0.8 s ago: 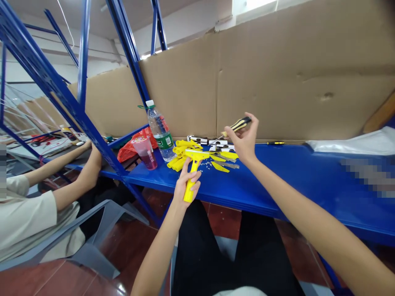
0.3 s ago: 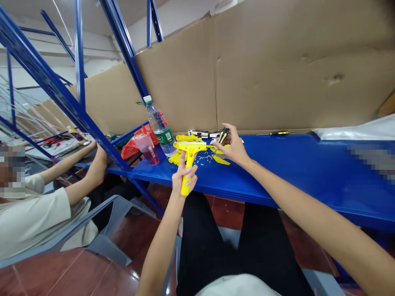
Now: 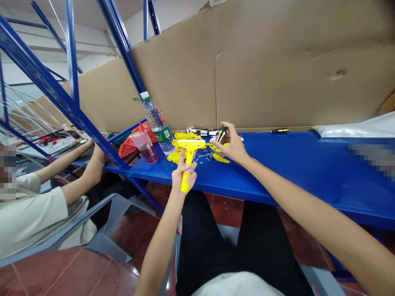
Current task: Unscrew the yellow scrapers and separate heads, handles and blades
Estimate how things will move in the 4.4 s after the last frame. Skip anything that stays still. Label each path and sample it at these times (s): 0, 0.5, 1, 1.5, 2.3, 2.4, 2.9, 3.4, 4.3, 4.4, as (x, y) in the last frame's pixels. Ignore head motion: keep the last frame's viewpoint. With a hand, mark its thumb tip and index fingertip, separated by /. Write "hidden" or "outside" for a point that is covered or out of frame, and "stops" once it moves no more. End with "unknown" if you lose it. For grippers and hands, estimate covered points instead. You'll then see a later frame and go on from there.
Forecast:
yellow scraper: (188, 163) (190, 165) (195, 169) stops
black and yellow screwdriver: (220, 136) (226, 131) (228, 128) (226, 129) (226, 129) (226, 129) stops
left hand: (191, 165)/(181, 144) (192, 161)/(187, 146) (196, 162)/(194, 151) (197, 163)/(195, 150) (197, 162)/(196, 151) (197, 163)/(196, 151) stops
right hand: (211, 143)/(220, 124) (216, 135)/(229, 114) (218, 131)/(238, 107) (217, 132)/(233, 110) (217, 133)/(233, 110) (218, 133)/(233, 110) (217, 136)/(224, 112) stops

